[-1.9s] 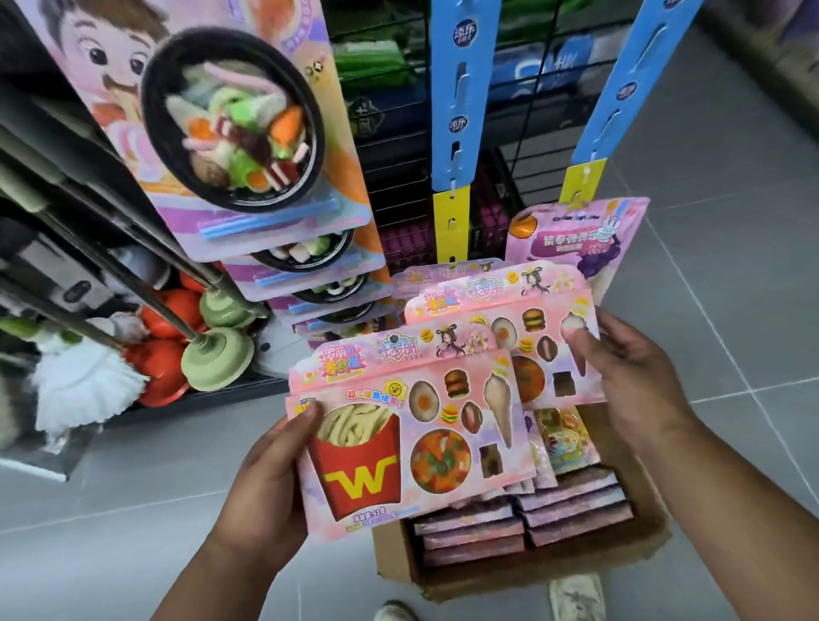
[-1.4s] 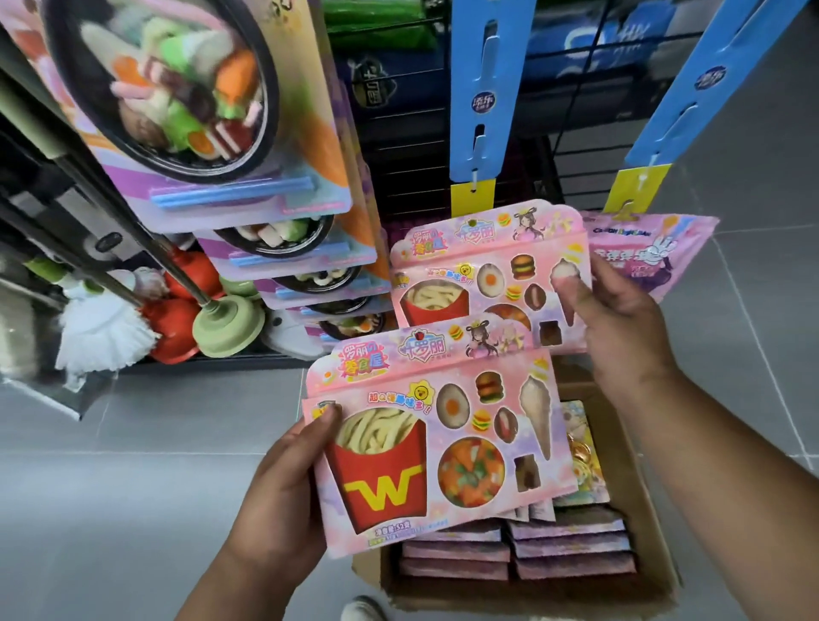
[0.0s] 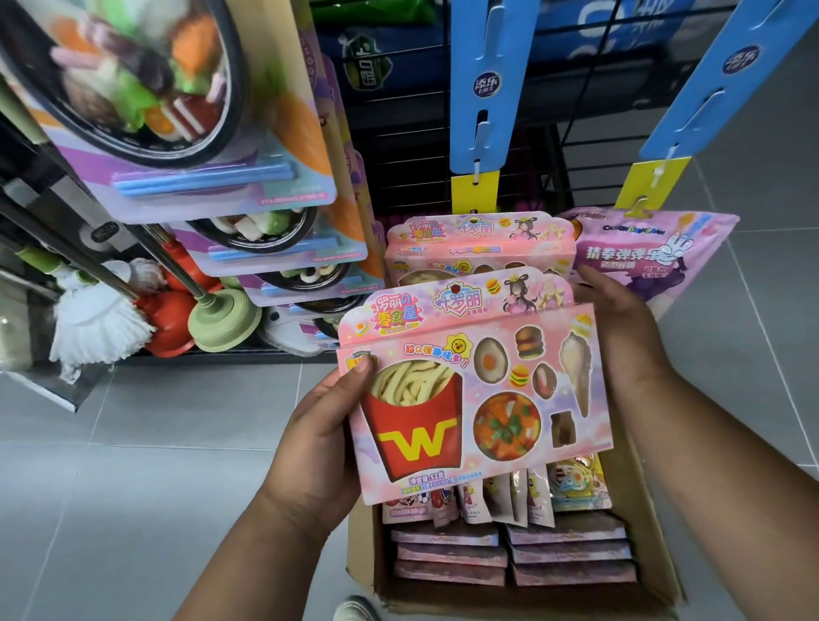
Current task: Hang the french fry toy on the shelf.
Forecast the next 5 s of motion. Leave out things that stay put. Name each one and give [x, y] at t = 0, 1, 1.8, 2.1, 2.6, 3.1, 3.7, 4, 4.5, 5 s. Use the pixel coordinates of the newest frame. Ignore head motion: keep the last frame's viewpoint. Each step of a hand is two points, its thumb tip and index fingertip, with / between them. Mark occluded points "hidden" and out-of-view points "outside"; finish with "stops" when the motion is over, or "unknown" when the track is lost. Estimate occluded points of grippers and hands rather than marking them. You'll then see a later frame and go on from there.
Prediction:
pink french fry toy box: [480, 256] hidden hidden hidden [473, 306] stops
pink french fry toy box: [473, 387] [524, 252] [496, 228] [489, 242] [482, 225] stops
pink french fry toy box: [450, 554] [450, 554] [450, 554] [450, 554] [450, 554] [450, 554] [450, 554] [450, 554] [458, 577] [512, 586]
purple-blue french fry toy box: [445, 535] [445, 535] [445, 535] [445, 535] [445, 535] [445, 535] [445, 535] [445, 535] [453, 548] [438, 512]
left hand: [388, 368]/[409, 358] [479, 272]/[399, 210] [447, 239]/[351, 189] [450, 263]/[360, 208] [459, 384]/[413, 339] [445, 523]/[434, 502] [416, 543]/[424, 522] [409, 529]/[418, 526] [421, 534]/[420, 535] [416, 487]/[415, 493]
right hand: [561, 283]/[560, 264] [619, 242]/[638, 185] [582, 207]/[592, 157] [568, 227]/[575, 185] [557, 364]/[592, 322] [512, 539]/[518, 521] [502, 570]/[495, 553] [501, 556]/[493, 544] [506, 569]/[505, 572] [578, 521]/[574, 535]

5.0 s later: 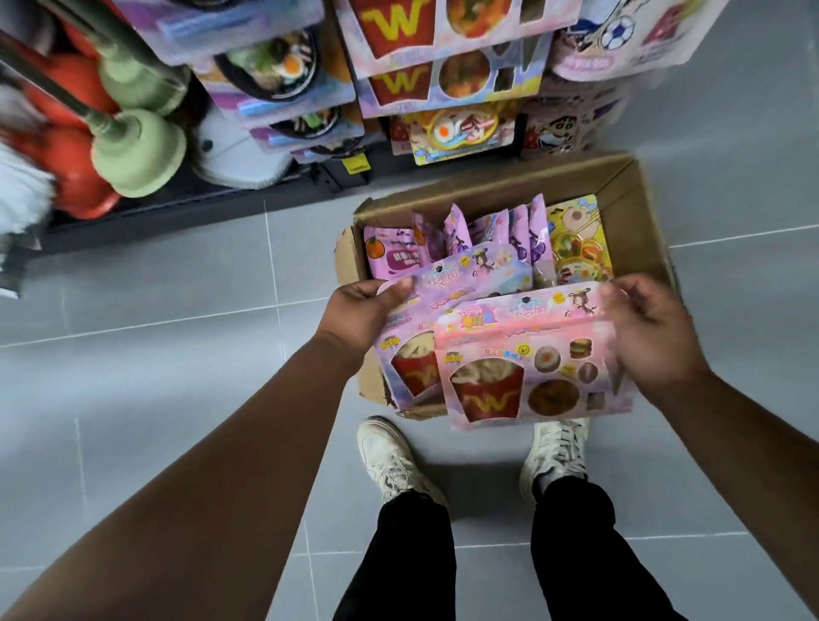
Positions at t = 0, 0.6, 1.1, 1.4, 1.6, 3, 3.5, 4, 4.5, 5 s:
pink french fry toy box: [531, 359] [545, 353] [562, 278] [532, 181] [598, 45] hidden outside outside stops
purple-blue french fry toy box: [442, 307] [433, 299] [394, 235] [309, 173] [260, 113] [405, 27] [415, 33] hidden hidden hidden
left hand: [412, 286]/[413, 295] [400, 223]/[427, 253] [418, 235]/[406, 191] [342, 122]/[340, 124] [282, 25]/[325, 75] outside/[297, 3] outside/[308, 28] unknown
right hand: [605, 284]/[600, 298] [602, 224]/[589, 253] [649, 117]/[636, 177] [725, 109]/[649, 47] outside unknown

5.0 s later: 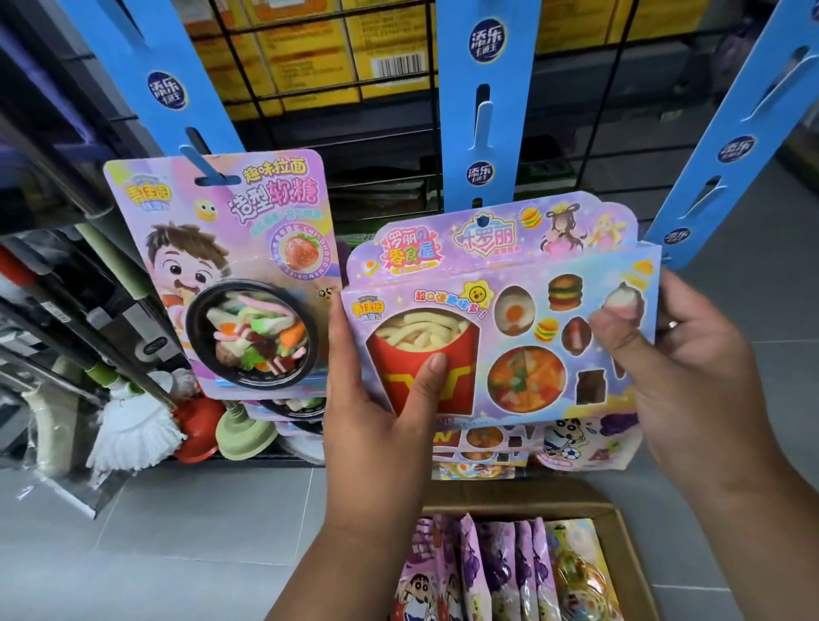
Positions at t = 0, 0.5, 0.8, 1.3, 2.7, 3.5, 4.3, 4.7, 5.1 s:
purple-blue french fry toy box: [502, 314] [499, 301] [492, 317] [472, 279] stops
left hand: [443, 358]/[342, 280] [444, 339]/[334, 266] [441, 348]/[341, 282] [451, 432]/[391, 369] outside outside [405, 610]/[404, 598] [403, 594]/[397, 596] outside/[394, 607]
right hand: [601, 306]/[603, 265] [598, 285]/[589, 257] [584, 304]/[578, 273] [581, 394]/[598, 349] outside outside [577, 606]/outside outside outside

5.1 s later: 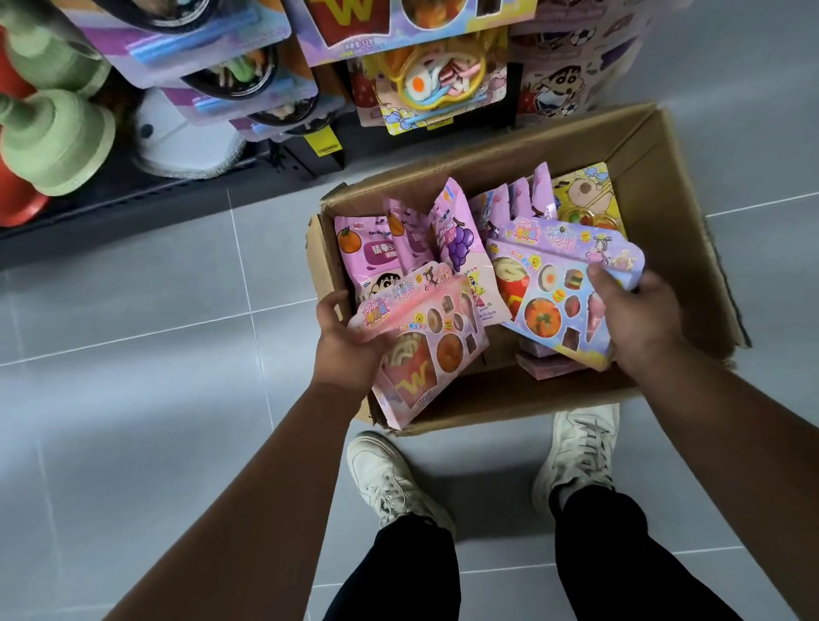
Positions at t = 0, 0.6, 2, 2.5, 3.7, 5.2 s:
pink french fry toy box: [420, 343] [407, 303] hidden hidden hidden hidden
purple-blue french fry toy box: [563, 292] [576, 263] hidden hidden hidden hidden
left hand: [391, 331]/[355, 302] [376, 311]/[355, 284] unknown
right hand: [579, 271]/[596, 268] [587, 266]/[614, 240] unknown

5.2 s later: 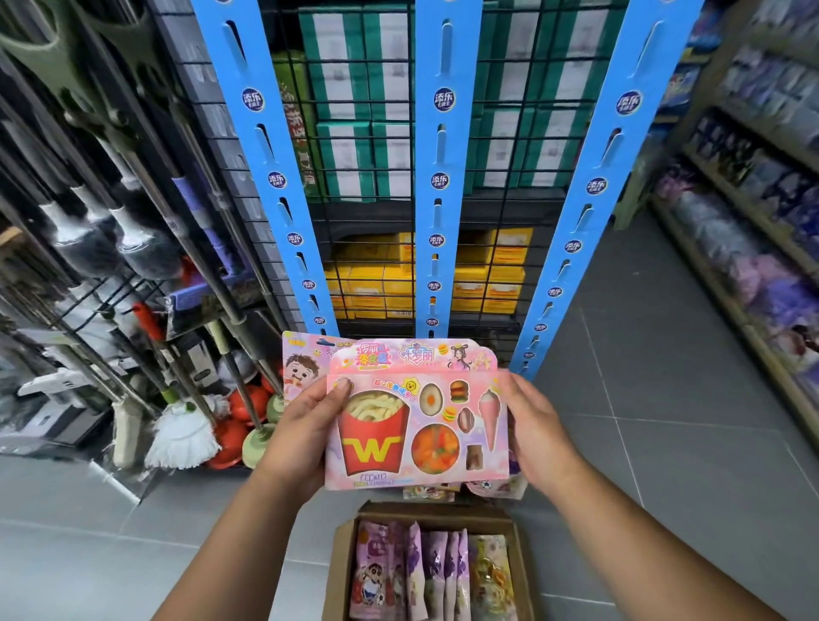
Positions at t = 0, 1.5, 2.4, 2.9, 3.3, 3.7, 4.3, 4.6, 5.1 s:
pink french fry toy box: [417, 417] [433, 367] [432, 357] stops
purple-blue french fry toy box: [471, 346] hidden [432, 411] stops
left hand: [349, 386]/[365, 380] [391, 337]/[368, 313] [389, 394]/[371, 351] [421, 509]/[409, 461] [452, 588]/[437, 546] outside/[450, 602] outside outside outside
right hand: [492, 374]/[479, 374] [482, 352]/[486, 337] [482, 399]/[506, 372] [481, 516]/[494, 476] [496, 587]/[504, 548] outside/[508, 601] outside outside outside

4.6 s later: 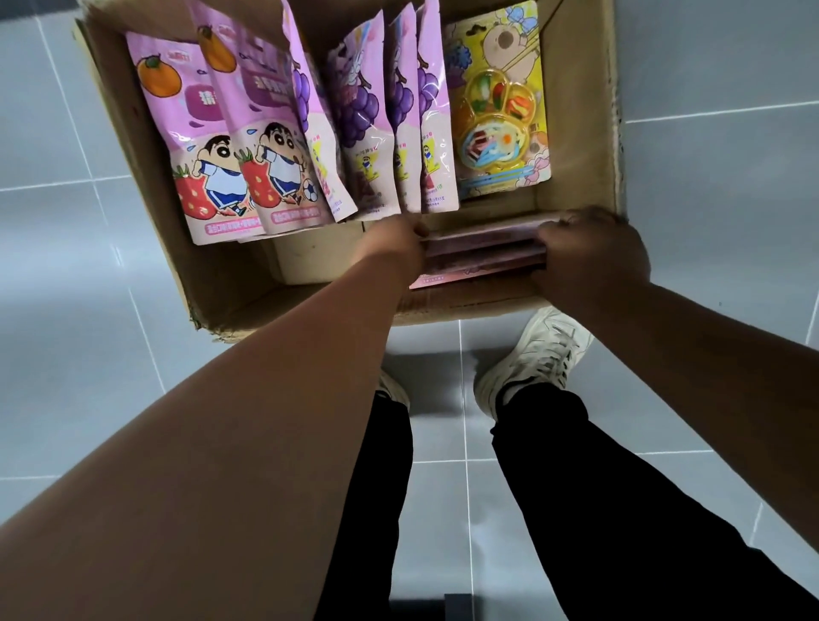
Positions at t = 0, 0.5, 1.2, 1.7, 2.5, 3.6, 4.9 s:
pink french fry toy box: [480, 266] [464, 266] [514, 227] hidden hidden hidden hidden
purple-blue french fry toy box: [486, 237] [470, 215] [355, 145] hidden hidden hidden hidden
left hand: [416, 243]/[429, 232] [408, 223]/[403, 234] [219, 96]/[267, 141] unknown
right hand: [561, 267]/[558, 252] [539, 241]/[539, 236] [577, 166]/[582, 173] unknown

